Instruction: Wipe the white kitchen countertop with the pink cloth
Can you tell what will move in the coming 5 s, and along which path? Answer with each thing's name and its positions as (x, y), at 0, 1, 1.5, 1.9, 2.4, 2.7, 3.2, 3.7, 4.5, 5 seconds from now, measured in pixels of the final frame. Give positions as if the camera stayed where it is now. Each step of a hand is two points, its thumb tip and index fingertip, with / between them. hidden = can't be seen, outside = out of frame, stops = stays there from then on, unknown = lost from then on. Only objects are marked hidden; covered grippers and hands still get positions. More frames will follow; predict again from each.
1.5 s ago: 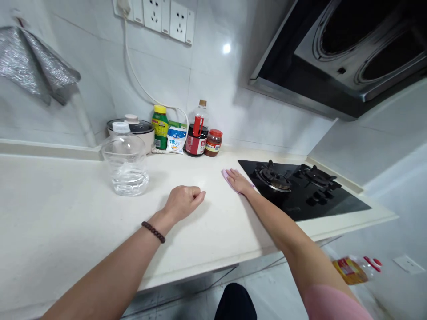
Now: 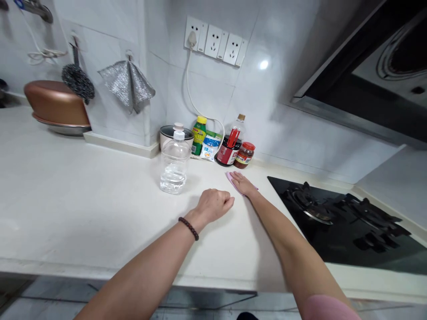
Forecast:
pink cloth: (232, 179) (216, 173) (209, 170) (216, 195) (233, 258) (279, 236) (255, 200) (262, 208) (277, 221) (282, 228)
left hand: (231, 198)/(225, 207) (235, 195)/(230, 206) (248, 209)/(238, 217) (226, 184)/(223, 194) (211, 177)/(206, 191) (213, 180)/(208, 193) (224, 182)/(220, 194) (223, 186)/(220, 195) (189, 161)/(147, 146) (193, 169)/(165, 156)

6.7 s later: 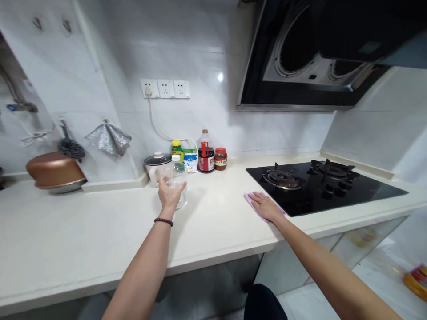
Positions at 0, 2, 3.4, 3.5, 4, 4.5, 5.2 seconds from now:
pink cloth: (259, 205) hidden (266, 207) (269, 213) (263, 207) (243, 181) (246, 188)
clear plastic water bottle: (176, 180) (166, 175) stops
left hand: (184, 182)/(168, 175) (175, 182)/(157, 176) (179, 184)/(151, 177) stops

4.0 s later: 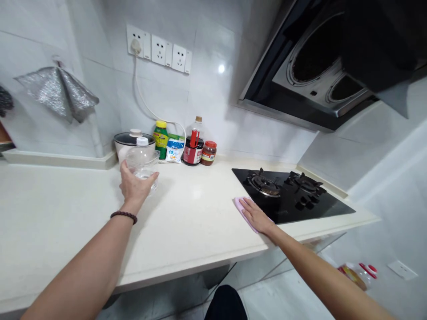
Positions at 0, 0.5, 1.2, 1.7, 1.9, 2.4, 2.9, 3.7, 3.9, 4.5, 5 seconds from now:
pink cloth: (246, 212) (228, 181) (230, 190) (233, 228) (227, 228) (206, 183) (191, 173) (193, 235) (202, 208) (179, 172) (150, 227)
clear plastic water bottle: (142, 163) (143, 162) (144, 162) (144, 161) (146, 162) (146, 161) (152, 162) (153, 162) (153, 161) (139, 152) (134, 152)
left hand: (157, 173)/(125, 161) (159, 173)/(124, 160) (159, 174)/(124, 159) (159, 173)/(129, 159) (159, 173)/(129, 160) (159, 173)/(125, 160) (163, 173)/(132, 158) (162, 173)/(131, 159) (161, 173)/(132, 159) (150, 162)/(120, 150) (146, 163)/(115, 151)
right hand: (242, 211)/(238, 201) (226, 180)/(225, 176) (229, 192)/(228, 185) (233, 236)/(223, 221) (226, 236)/(215, 222) (205, 183)/(202, 177) (189, 174)/(187, 169) (196, 246)/(182, 235) (202, 211)/(195, 202) (179, 172)/(178, 168) (148, 239)/(134, 232)

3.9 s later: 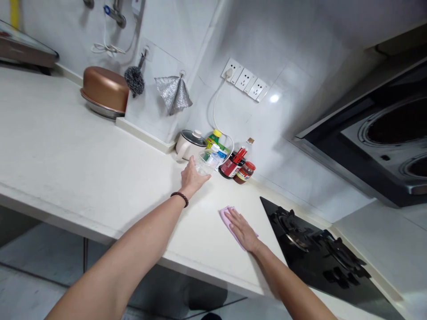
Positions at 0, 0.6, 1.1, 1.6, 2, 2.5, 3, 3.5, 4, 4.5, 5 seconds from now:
pink cloth: (231, 223) (216, 179) (191, 219) (213, 219) (220, 187) (216, 201) (268, 246) (222, 246) (208, 242) (272, 254) (256, 210)
clear plastic water bottle: (207, 163) (203, 153) (200, 151) (200, 157) (210, 161) (211, 166) (210, 170) stops
left hand: (209, 176)/(193, 156) (208, 164)/(194, 146) (204, 163)/(190, 146) (206, 169)/(192, 151) (211, 174)/(201, 157) (213, 179)/(204, 161) (215, 173)/(195, 151) (212, 161)/(193, 142) (208, 166)/(194, 147) (215, 172)/(204, 152) (234, 207)/(226, 212)
right hand: (231, 226)/(225, 214) (216, 179)/(215, 175) (188, 229)/(178, 216) (212, 228)/(204, 215) (221, 187)/(220, 182) (216, 204)/(213, 195) (265, 246)/(261, 232) (220, 263)/(210, 244) (204, 260)/(196, 239) (267, 252)/(263, 237) (254, 211)/(252, 206)

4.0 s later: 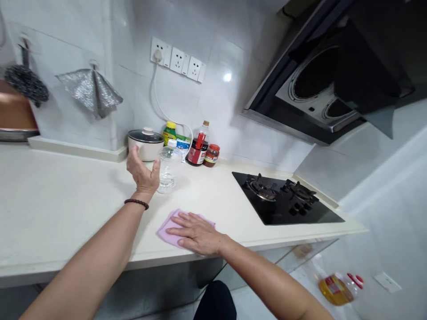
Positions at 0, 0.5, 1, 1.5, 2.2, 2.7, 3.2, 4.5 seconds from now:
pink cloth: (179, 229) (245, 214) (229, 185) (227, 184) (225, 183) (239, 210) (258, 228) (175, 222)
left hand: (159, 161)/(135, 146) (166, 164)/(146, 147) (199, 189)/(194, 197) (200, 195)/(194, 201) (191, 191)/(184, 199) (190, 190)/(182, 197) (188, 201)/(177, 208) (185, 219)/(179, 203)
right hand: (178, 246)/(167, 231) (240, 215)/(237, 205) (227, 186)/(225, 183) unknown

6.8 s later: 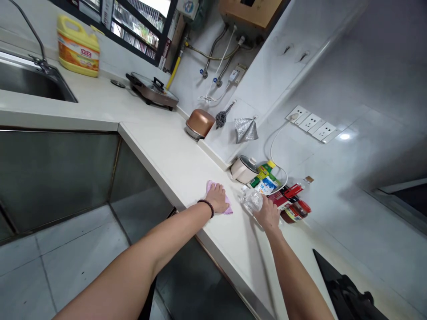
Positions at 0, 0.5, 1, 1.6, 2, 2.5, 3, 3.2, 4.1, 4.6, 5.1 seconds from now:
pink cloth: (219, 197) (218, 197) (229, 198) (259, 211) (242, 193) (251, 210) (262, 209) (255, 205) (216, 172) (238, 204) (211, 182)
clear plastic water bottle: (256, 202) (305, 241) (321, 250) stops
left hand: (230, 205)/(226, 190) (229, 204)/(224, 190) (238, 204)/(233, 193) (268, 218)/(265, 209) (250, 198)/(245, 191) (259, 216)/(256, 206) (270, 216)/(267, 208) (262, 211)/(259, 202) (224, 177)/(220, 171) (245, 209)/(244, 200) (219, 187)/(218, 179)
right hand: (255, 209)/(262, 195) (297, 236)/(317, 241) (314, 232)/(334, 229) (290, 228)/(296, 220) (291, 229)/(294, 221) (303, 230)/(305, 223) (295, 229)/(293, 223) (293, 229)/(291, 223) (283, 226)/(279, 221) (278, 226)/(275, 221) (280, 229)/(276, 224)

